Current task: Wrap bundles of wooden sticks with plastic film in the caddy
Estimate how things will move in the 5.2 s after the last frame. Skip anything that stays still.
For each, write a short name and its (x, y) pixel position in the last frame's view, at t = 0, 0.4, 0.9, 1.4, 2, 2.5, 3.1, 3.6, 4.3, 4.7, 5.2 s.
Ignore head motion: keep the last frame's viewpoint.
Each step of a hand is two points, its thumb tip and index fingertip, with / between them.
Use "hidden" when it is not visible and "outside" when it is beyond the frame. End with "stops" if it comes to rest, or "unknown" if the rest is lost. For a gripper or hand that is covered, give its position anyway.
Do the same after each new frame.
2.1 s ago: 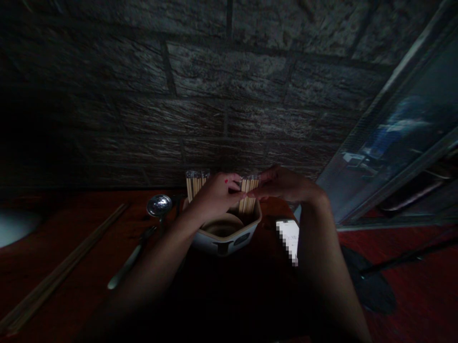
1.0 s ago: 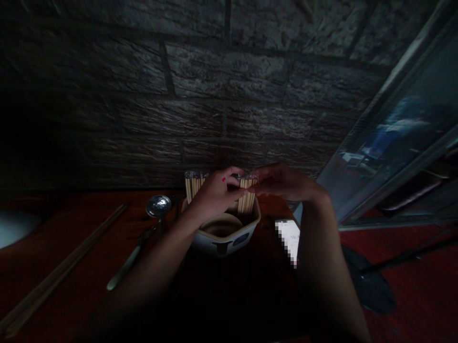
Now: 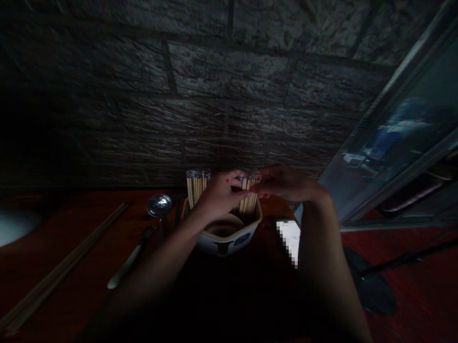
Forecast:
left hand: (252, 194)/(251, 178) (252, 194)/(251, 176) (249, 193)/(244, 168) (251, 189)/(248, 167) (251, 193)/(248, 172) (246, 189)/(246, 183) (247, 189)/(250, 185) (249, 191)/(248, 184) (249, 194)/(248, 183) (249, 194)/(248, 182) (248, 194)/(247, 189)

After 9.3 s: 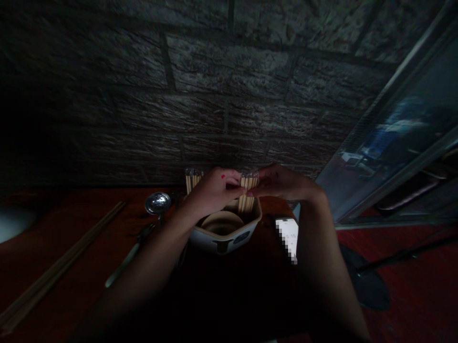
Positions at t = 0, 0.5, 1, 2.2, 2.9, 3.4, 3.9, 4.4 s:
left hand: (248, 190)/(246, 186) (248, 190)/(245, 187) (246, 191)/(244, 179) (244, 190)/(246, 178) (245, 190)/(245, 177) (247, 192)/(245, 179) (249, 190)/(247, 175) (248, 188)/(248, 174)
right hand: (250, 195)/(249, 194) (250, 195)/(248, 194) (250, 196)/(249, 194) (249, 196)/(248, 193) (249, 196)/(248, 192) (251, 199)/(245, 189) (254, 193)/(248, 184) (253, 193)/(247, 185)

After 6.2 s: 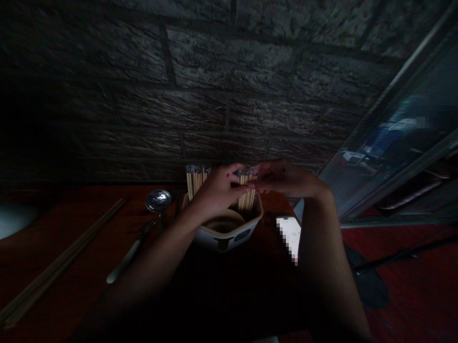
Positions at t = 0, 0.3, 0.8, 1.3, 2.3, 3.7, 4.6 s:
left hand: (253, 188)/(252, 172) (253, 188)/(252, 173) (251, 186)/(252, 172) (248, 188)/(249, 172) (251, 180)/(247, 176) (253, 183)/(245, 169) (251, 181)/(248, 160)

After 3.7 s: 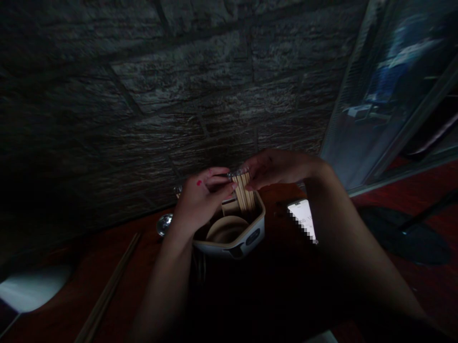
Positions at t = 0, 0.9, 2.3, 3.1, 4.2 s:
left hand: (241, 184)/(232, 172) (236, 184)/(229, 163) (237, 184)/(233, 164) (237, 183)/(229, 162) (241, 185)/(231, 160)
right hand: (249, 191)/(240, 183) (246, 190)/(237, 179) (246, 188)/(233, 175) (256, 179)/(242, 162) (245, 190)/(244, 185)

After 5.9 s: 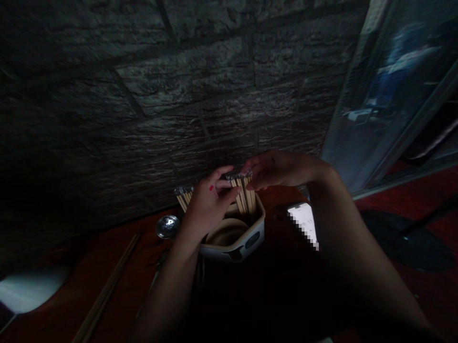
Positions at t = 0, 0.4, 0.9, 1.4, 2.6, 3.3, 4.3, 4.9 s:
left hand: (242, 188)/(236, 168) (244, 189)/(237, 169) (248, 189)/(236, 166) (246, 188)/(236, 166) (246, 190)/(233, 166) (240, 192)/(230, 169) (242, 188)/(238, 179) (244, 190)/(240, 182)

